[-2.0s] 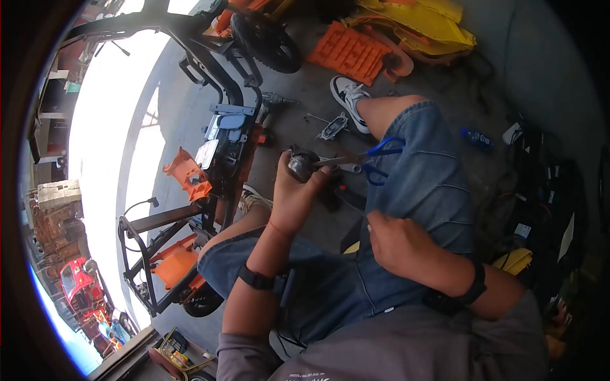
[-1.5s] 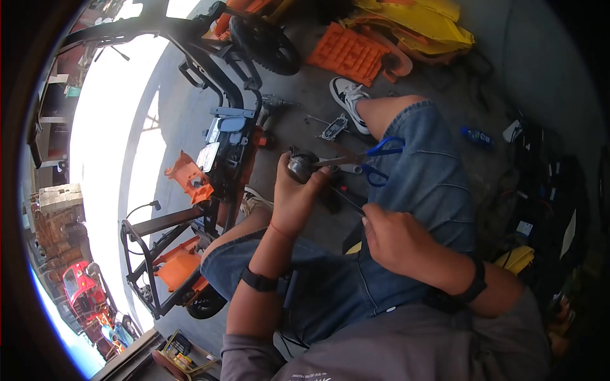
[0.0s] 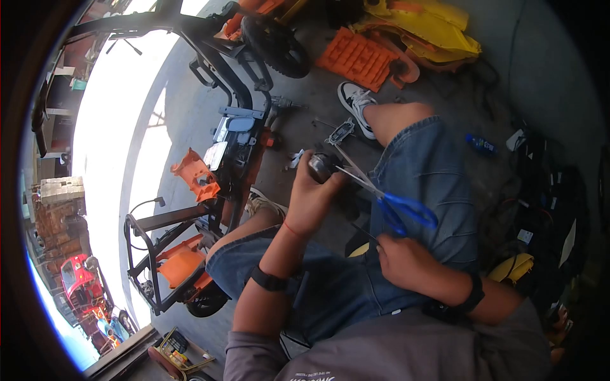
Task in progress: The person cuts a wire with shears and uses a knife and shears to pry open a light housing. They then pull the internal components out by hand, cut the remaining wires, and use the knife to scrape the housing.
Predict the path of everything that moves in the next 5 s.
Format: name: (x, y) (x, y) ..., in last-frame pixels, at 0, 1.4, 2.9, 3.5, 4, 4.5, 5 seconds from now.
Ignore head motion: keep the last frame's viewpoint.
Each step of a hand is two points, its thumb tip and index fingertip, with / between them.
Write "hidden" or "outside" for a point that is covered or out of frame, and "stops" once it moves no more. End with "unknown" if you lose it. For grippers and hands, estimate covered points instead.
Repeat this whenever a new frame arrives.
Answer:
round black light housing: (322, 167) (304, 191) (316, 173) (348, 172) (327, 148) (335, 132) (335, 136)
blue-handled shears: (380, 196) (374, 189) (374, 142) (395, 142) (379, 116) (389, 99) (391, 107)
black-handled knife: (367, 235) (392, 137) (377, 111) hidden hidden hidden hidden
left hand: (347, 173)/(330, 156) (331, 202)/(311, 169) (334, 187)/(311, 151) (364, 179)/(341, 159) (343, 154)/(319, 137) (353, 138)/(322, 118) (352, 144)/(325, 120)
right hand: (381, 252)/(385, 249) (405, 175)/(398, 170) (396, 134)/(377, 109) (421, 137)/(411, 118) (405, 107)/(398, 96) (415, 84)/(412, 78) (415, 107)/(413, 99)

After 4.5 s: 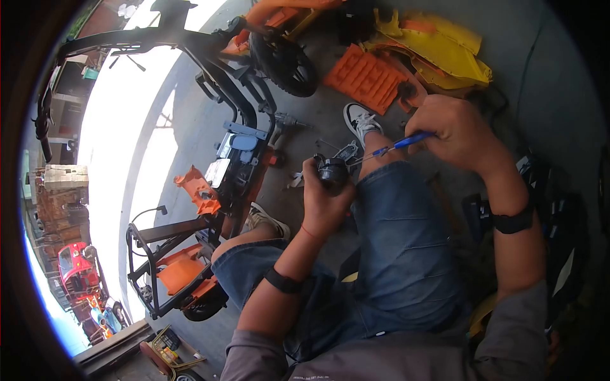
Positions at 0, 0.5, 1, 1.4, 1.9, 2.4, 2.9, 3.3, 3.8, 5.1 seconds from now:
round black light housing: (332, 172) (332, 176) (321, 171) (296, 186) (293, 202) (293, 209) (295, 215) (297, 216) (295, 216) (291, 211)
blue-handled shears: (386, 150) (388, 156) (378, 159) (348, 162) (346, 191) stops
black-handled knife: hidden hidden hidden hidden hidden (348, 183) (364, 170) (341, 227) (342, 226) (343, 232)
left hand: (349, 179)/(320, 158) (347, 184)/(323, 158) (331, 179)/(313, 154) (300, 188)/(285, 171) (301, 216)/(287, 189) (305, 220)/(291, 196) (307, 221)/(295, 200) (305, 229)/(294, 198) (303, 229)/(292, 199) (305, 223)/(290, 197)
right hand: (415, 135)/(413, 129) (412, 158)/(411, 149) (406, 155)/(402, 149) (375, 159)/(375, 157) (373, 189)/(378, 183) (375, 183)/(380, 182) (382, 183)/(386, 177) (361, 239)/(375, 242) (363, 239)/(378, 242) (365, 242)/(368, 241)

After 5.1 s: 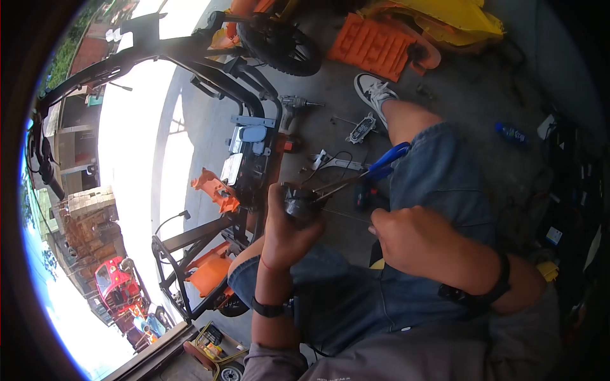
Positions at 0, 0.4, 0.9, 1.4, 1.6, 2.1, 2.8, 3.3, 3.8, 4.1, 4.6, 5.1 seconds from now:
round black light housing: (301, 205) (301, 202) (302, 203) (301, 205) (319, 206) (279, 194) (280, 213) (278, 224) (300, 216) (308, 217) (308, 226) (306, 226)
blue-handled shears: (364, 174) (362, 173) (364, 173) (372, 224) (350, 261) (335, 225) (324, 245) (327, 203) (350, 194) (363, 189) (359, 191) (357, 190)
black-handled knife: (360, 223) (365, 222) (355, 218) (367, 237) (372, 235) (392, 216) hidden hidden (356, 184) (359, 187) (358, 245) (350, 245)
left hand: (318, 216)/(298, 190) (322, 214)/(299, 186) (322, 214)/(299, 187) (327, 221)/(304, 188) (339, 222)/(322, 191) (298, 202)/(282, 182) (299, 222)/(264, 195) (295, 238)/(274, 205) (317, 223)/(295, 202) (322, 227)/(303, 201) (323, 236)/(304, 208) (321, 235)/(302, 205)
right hand: (385, 233)/(389, 231) (390, 236)/(397, 237) (382, 236)/(382, 233) (385, 252)/(393, 252) (387, 245)/(395, 244) (383, 219)/(391, 206) (349, 260)/(345, 241) (356, 196)/(347, 177) (381, 169)/(386, 169) (400, 180)/(398, 173) (387, 265)/(386, 261) (373, 262)/(375, 260)

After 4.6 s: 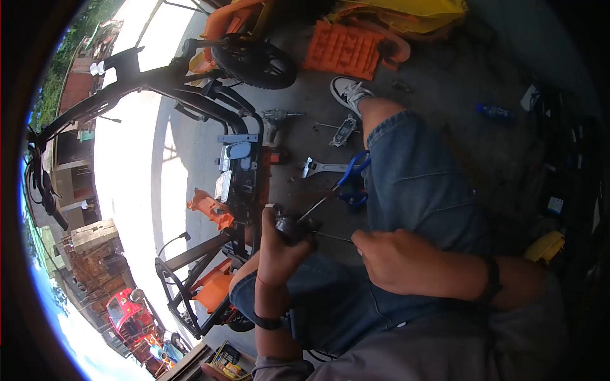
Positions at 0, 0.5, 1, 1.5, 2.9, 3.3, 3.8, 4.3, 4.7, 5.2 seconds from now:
round black light housing: (293, 228) (291, 228) (297, 219) (250, 214) (275, 244) (279, 242) (264, 277) (240, 226) (242, 225) (241, 231)
blue-handled shears: (337, 188) (335, 188) (332, 248) (299, 220) (287, 224) (266, 217) (239, 223) (287, 205) (305, 247) (293, 251)
black-handled knife: (340, 239) (336, 241) (353, 244) hidden (263, 150) (223, 143) (217, 173) (303, 145) (328, 247) (302, 280)
left hand: (309, 236)/(287, 211) (306, 235)/(285, 209) (314, 234)/(301, 208) (267, 216)/(254, 199) (288, 265)/(265, 231) (293, 262)/(279, 227) (281, 304)/(265, 272) (253, 233)/(246, 214) (243, 222)/(246, 210) (248, 224)/(243, 216)
right hand: (373, 256)/(371, 251) (360, 255)/(362, 253) (370, 255)/(376, 251) (318, 280)/(312, 228) (288, 208)/(292, 200) (248, 184)/(264, 182) (233, 199)/(253, 195) (306, 202)/(315, 191) (331, 264)/(321, 245) (316, 274)/(309, 258)

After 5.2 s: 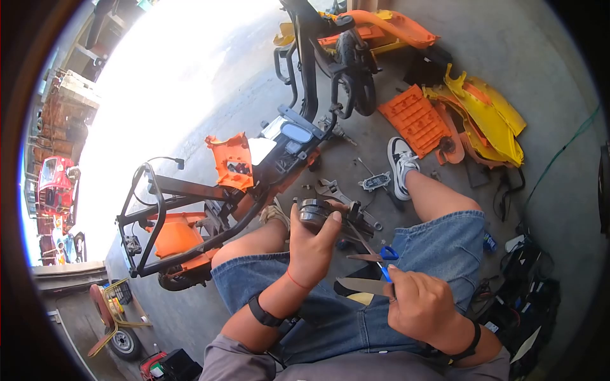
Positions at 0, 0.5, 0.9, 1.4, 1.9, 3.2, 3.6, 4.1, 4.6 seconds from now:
round black light housing: (318, 214) (328, 217) (321, 209) (308, 207) (305, 210) (315, 219) (315, 219) (328, 232) (327, 236)
blue-handled shears: (378, 260) (399, 258) (392, 265) (376, 253) (364, 251) (378, 259) (364, 260) (390, 241) (392, 237)
black-handled knife: (372, 287) (411, 266) (443, 300) (379, 287) (353, 297) (420, 285) (371, 297) (430, 214) (419, 190)
left hand: (337, 214)/(328, 202) (342, 216)/(335, 205) (302, 208)/(326, 196) (314, 209)/(313, 193) (309, 207)/(304, 193) (341, 226)/(317, 204) (341, 227)/(313, 204) (349, 247)/(333, 219) (345, 259)/(339, 224)
right hand: (389, 286)/(394, 271) (417, 278)/(416, 263) (418, 293)/(419, 281) (397, 277)/(394, 262) (381, 276)/(380, 267) (398, 285)/(399, 269) (391, 286)/(385, 273) (415, 252)/(417, 234) (422, 241)/(416, 220)

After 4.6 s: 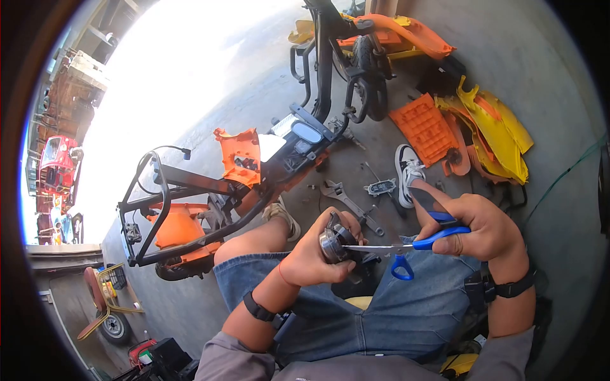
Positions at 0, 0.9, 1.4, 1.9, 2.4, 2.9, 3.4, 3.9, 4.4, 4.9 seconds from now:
round black light housing: (336, 242) (336, 262) (334, 238) (340, 238) (350, 235) (348, 237) (350, 246) (352, 233) (355, 251) (355, 239)
blue-handled shears: (402, 249) (414, 273) (385, 276) (390, 281) (394, 275) (407, 253) (414, 243) (400, 252) (414, 254) (408, 229)
black-handled knife: (432, 205) (421, 240) (381, 316) (401, 334) (431, 303) (464, 226) (465, 184) (440, 242) (468, 217) (453, 171)
left hand: (352, 266)/(350, 231) (352, 288)/(349, 249) (358, 249)/(339, 225) (358, 250)/(342, 221) (359, 251)/(346, 219) (357, 254)/(345, 222) (354, 264)/(356, 232) (359, 249)/(346, 216) (357, 267)/(356, 232) (370, 260)/(357, 229)
right hand: (432, 255)/(426, 233) (441, 285)/(436, 268) (407, 307)/(409, 289) (406, 310)/(407, 295) (410, 296)/(415, 287) (425, 268)/(435, 251) (446, 232)/(440, 227) (413, 267)/(421, 252) (436, 258)/(442, 246) (429, 226)/(431, 223)

